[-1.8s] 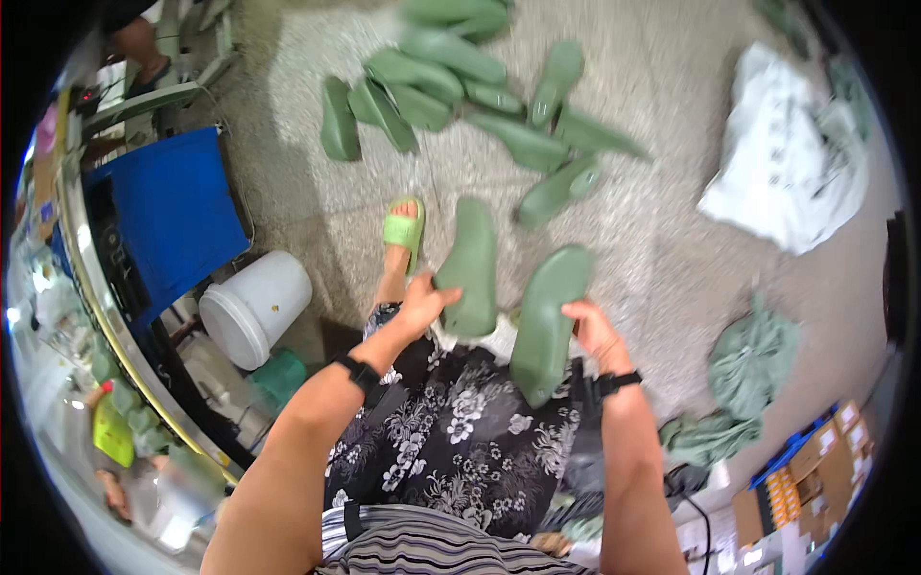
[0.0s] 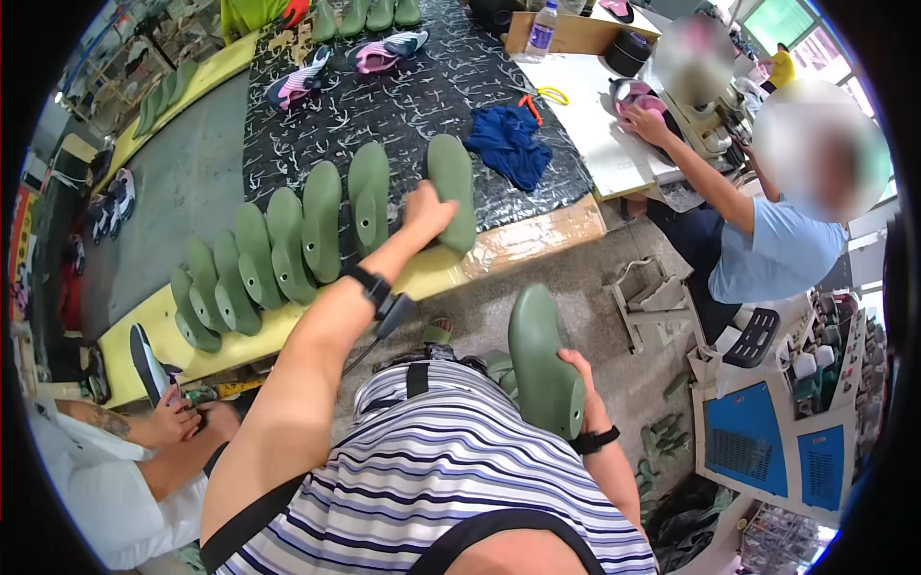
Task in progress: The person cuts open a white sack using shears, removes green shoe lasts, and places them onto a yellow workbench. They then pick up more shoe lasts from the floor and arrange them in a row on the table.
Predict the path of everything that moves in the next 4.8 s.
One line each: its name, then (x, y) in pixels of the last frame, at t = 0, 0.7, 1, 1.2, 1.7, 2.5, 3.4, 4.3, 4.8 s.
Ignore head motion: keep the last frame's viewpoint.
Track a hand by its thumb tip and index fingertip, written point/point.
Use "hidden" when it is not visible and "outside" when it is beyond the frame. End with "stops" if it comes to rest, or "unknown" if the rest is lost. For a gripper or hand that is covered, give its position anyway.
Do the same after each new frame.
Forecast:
green shoe last: (452, 190) (412, 173) stops
green shoe last: (544, 362) (458, 186) stops
green shoe last: (508, 365) (508, 365) (508, 365) (508, 365) (508, 365) (508, 365) (495, 374) (491, 371) (473, 400)
green shoe last: (539, 414) (539, 414) (539, 414) (539, 414) (539, 414) (539, 414) (536, 402) (523, 414) (521, 426)
left hand: (453, 205)/(431, 200) (414, 196)/(399, 169) (436, 212)/(420, 171) (430, 217)/(419, 177) (486, 310)/(498, 284) (500, 361)/(506, 346) (487, 380)/(490, 366) (486, 378)/(484, 370) (477, 395)/(475, 391)
right hand: (565, 356)/(540, 360) (419, 192)/(424, 198) (473, 253)/(469, 253) (527, 323)/(520, 322) (545, 504)/(536, 505) (486, 428)/(488, 428) (523, 398)/(537, 400) (521, 425)/(531, 423) (523, 449)/(532, 433)

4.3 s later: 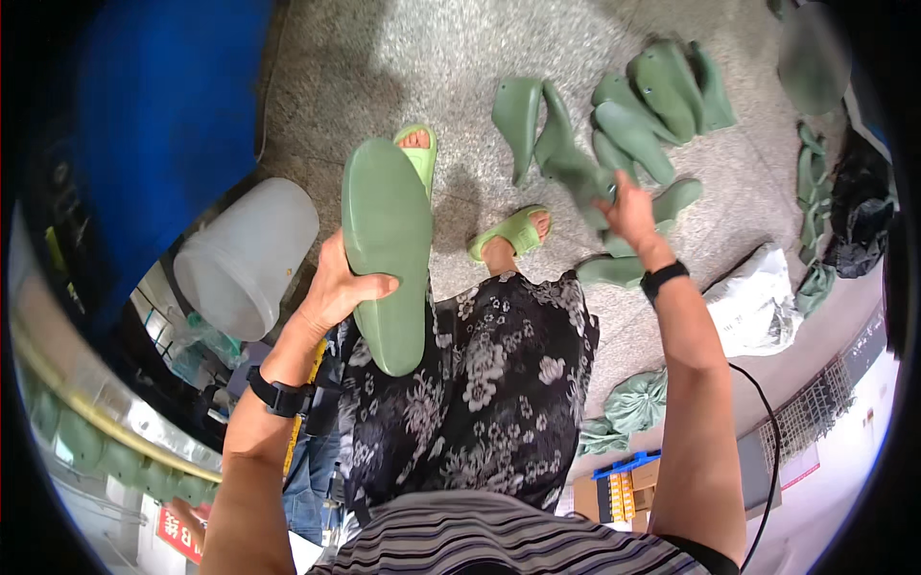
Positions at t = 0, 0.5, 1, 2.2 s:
green shoe last: (387, 252) (309, 533) hidden hidden
green shoe last: (584, 185) (470, 538) hidden hidden
left hand: (389, 283)/(390, 242) (302, 525)/(316, 470) unknown
right hand: (600, 199)/(615, 183) (563, 455)/(562, 433) unknown

